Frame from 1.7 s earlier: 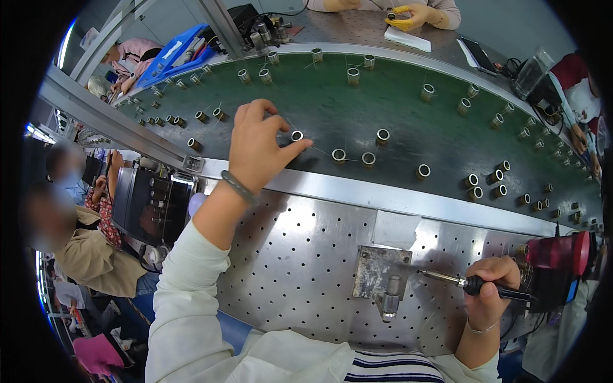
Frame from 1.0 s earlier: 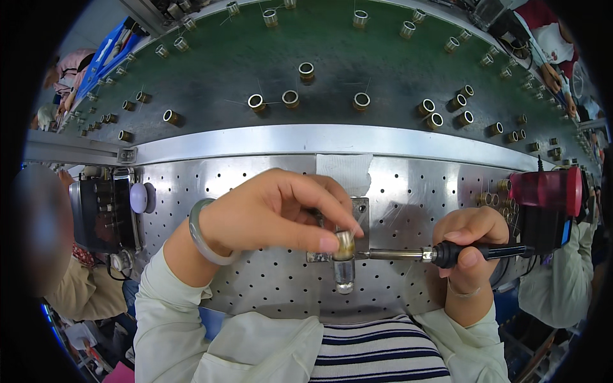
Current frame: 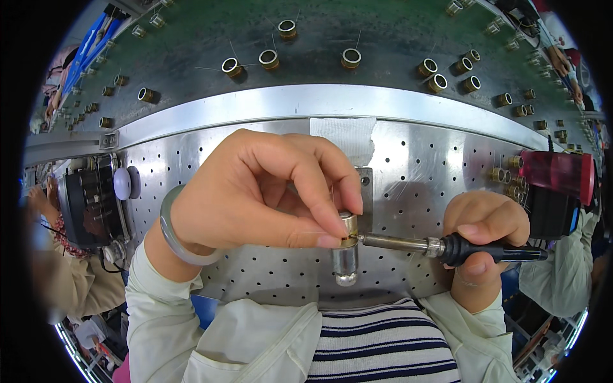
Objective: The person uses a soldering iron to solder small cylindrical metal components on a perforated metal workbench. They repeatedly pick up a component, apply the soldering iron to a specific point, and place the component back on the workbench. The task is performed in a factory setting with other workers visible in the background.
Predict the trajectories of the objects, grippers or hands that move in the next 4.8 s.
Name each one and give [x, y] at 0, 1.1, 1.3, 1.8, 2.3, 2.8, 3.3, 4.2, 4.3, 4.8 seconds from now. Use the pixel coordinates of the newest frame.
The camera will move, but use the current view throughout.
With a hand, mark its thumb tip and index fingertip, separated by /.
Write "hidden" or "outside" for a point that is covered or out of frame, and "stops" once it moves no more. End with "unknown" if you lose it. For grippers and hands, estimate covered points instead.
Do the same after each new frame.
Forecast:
black-handled soldering iron: [454, 249] [451, 252] [453, 252] [472, 239] [456, 245] [456, 246] [457, 248] [472, 226] stops
small metal cylinder with wire leads: [347, 228] [342, 228] [343, 228] [341, 227] [347, 230] [348, 228] [348, 228] [153, 107] [144, 101] [117, 82]
small metal cylinder with wire leads: [269, 59] [269, 59] [269, 59] [269, 59] [269, 59] [269, 59] [269, 59] [269, 59] [269, 59] [338, 212]
left hand: [330, 249]/[331, 228] [326, 239]/[357, 206] [324, 240]/[355, 205] [318, 239]/[352, 184] [335, 247]/[336, 225] [329, 251]/[329, 230] [331, 243]/[362, 205] [137, 64]/[128, 54] [177, 59]/[170, 43] [321, 227]/[344, 195]
right hand: [454, 271]/[468, 232] [446, 283]/[467, 237] [444, 281]/[465, 238] [491, 260]/[491, 218] [461, 266]/[471, 224] [453, 270]/[470, 228] [453, 271]/[469, 231] [487, 236]/[486, 206] [487, 234]/[485, 206] [485, 239]/[484, 210]

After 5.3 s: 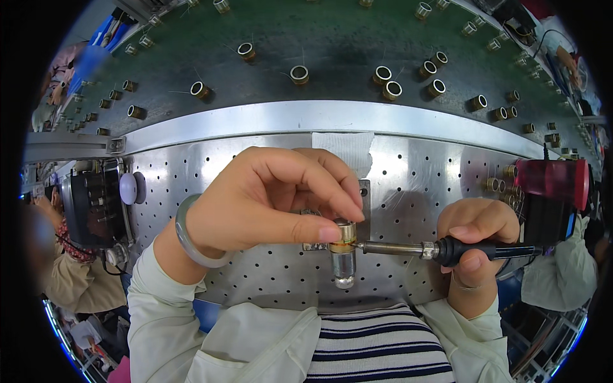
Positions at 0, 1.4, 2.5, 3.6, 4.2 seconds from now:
black-handled soldering iron: [448, 251] hidden [448, 247] [444, 252] [473, 231]
small metal cylinder with wire leads: [344, 236] [344, 235] [344, 235] [343, 234] [165, 59]
left hand: [335, 241]/[354, 213] [323, 238]/[351, 213] [334, 244]/[353, 216] [324, 240]/[353, 211] [182, 69]/[182, 52]

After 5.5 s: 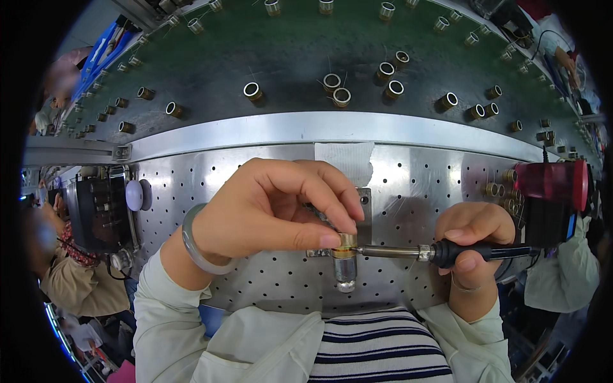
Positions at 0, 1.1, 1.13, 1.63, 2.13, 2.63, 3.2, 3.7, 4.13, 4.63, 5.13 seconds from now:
black-handled soldering iron: [444, 253] [442, 256] [443, 256] [459, 246] [445, 252] [443, 254] [438, 258] [459, 241] [455, 231] [458, 229] [456, 224]
small metal cylinder with wire leads: [145, 93] [145, 93] [145, 93] [145, 93] [145, 93] [145, 93] [145, 93] [145, 93] [145, 93] [124, 99] [123, 96]
small metal cylinder with wire leads: [345, 243] [346, 240] [346, 240] [343, 239] [346, 245] [346, 239] [342, 241] [325, 193] [144, 81] stops
left hand: [334, 247]/[349, 222] [328, 247]/[355, 219] [329, 248]/[355, 220] [320, 243]/[347, 206] [335, 252]/[347, 225] [331, 258]/[332, 242] [325, 252]/[351, 221] [311, 208]/[332, 170] [154, 81]/[148, 72] [138, 103]/[133, 97] [218, 76]/[221, 55]
right hand: [447, 264]/[458, 238] [440, 271]/[455, 241] [440, 272]/[455, 241] [468, 255]/[474, 229] [449, 268]/[458, 233] [444, 275]/[455, 237] [436, 278]/[450, 244] [474, 253]/[475, 223] [468, 238]/[469, 213] [476, 234]/[472, 214] [476, 227]/[472, 210]

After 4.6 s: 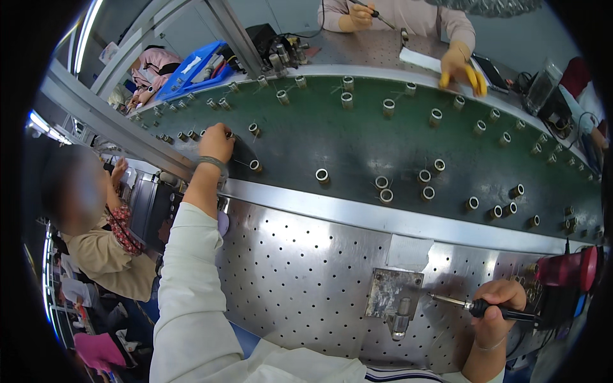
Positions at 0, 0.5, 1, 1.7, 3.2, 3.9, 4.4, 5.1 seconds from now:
black-handled soldering iron: [479, 307] [479, 304] [481, 309] [478, 312] [464, 324] [467, 323] [477, 319] [467, 322]
small metal cylinder with wire leads: [381, 183] [381, 183] [381, 183] [401, 293] [405, 306] [406, 305] [407, 304] [414, 304]
left hand: [233, 140]/[228, 132] [332, 160]/[338, 144] [367, 154]/[384, 149] [388, 299]/[406, 279] [394, 307]/[414, 295] [393, 312]/[414, 293] [394, 314]/[415, 283] [400, 316]/[407, 302]
right hand: [490, 311]/[492, 298] [491, 306]/[492, 295] [484, 311]/[490, 301] [485, 318]/[490, 302] [461, 336]/[474, 315] [465, 336]/[477, 313] [481, 327]/[488, 309] [468, 334]/[477, 311]

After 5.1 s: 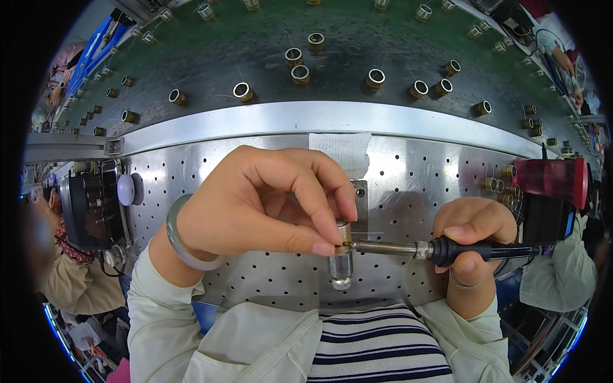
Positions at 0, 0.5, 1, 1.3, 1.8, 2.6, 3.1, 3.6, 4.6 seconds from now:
black-handled soldering iron: [442, 251] [441, 252] [443, 253] [459, 245] [458, 237] [459, 237] [449, 249] [440, 252] [440, 253]
small metal cylinder with wire leads: [342, 237] [343, 235] [343, 238] [347, 235] [143, 60] [127, 78] stops
small metal cylinder with wire leads: [293, 56] [293, 56] [293, 56] [293, 56] [293, 56] [267, 72] [336, 241] stops
left hand: [328, 257]/[332, 233] [326, 257]/[332, 236] [328, 243]/[354, 216] [329, 248]/[358, 215] [167, 67]/[164, 55] [264, 100]/[273, 75] [318, 244]/[347, 216] [321, 256]/[326, 233] [326, 250]/[330, 227]
right hand: [447, 269]/[455, 233] [442, 271]/[455, 235] [443, 271]/[453, 237] [464, 257]/[472, 228] [474, 245]/[472, 219] [468, 248]/[471, 223] [457, 261]/[464, 231] [441, 269]/[452, 235] [441, 272]/[454, 235]

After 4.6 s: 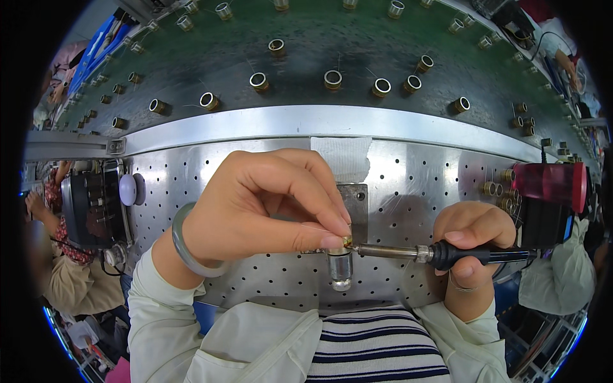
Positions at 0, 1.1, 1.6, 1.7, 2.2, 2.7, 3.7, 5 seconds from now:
left hand: [332, 251]/[336, 230] [329, 254]/[337, 234] [328, 251]/[341, 227] [328, 246]/[349, 218] [325, 242]/[352, 216] [326, 248]/[352, 215] [324, 248]/[354, 218] [325, 254]/[329, 236]

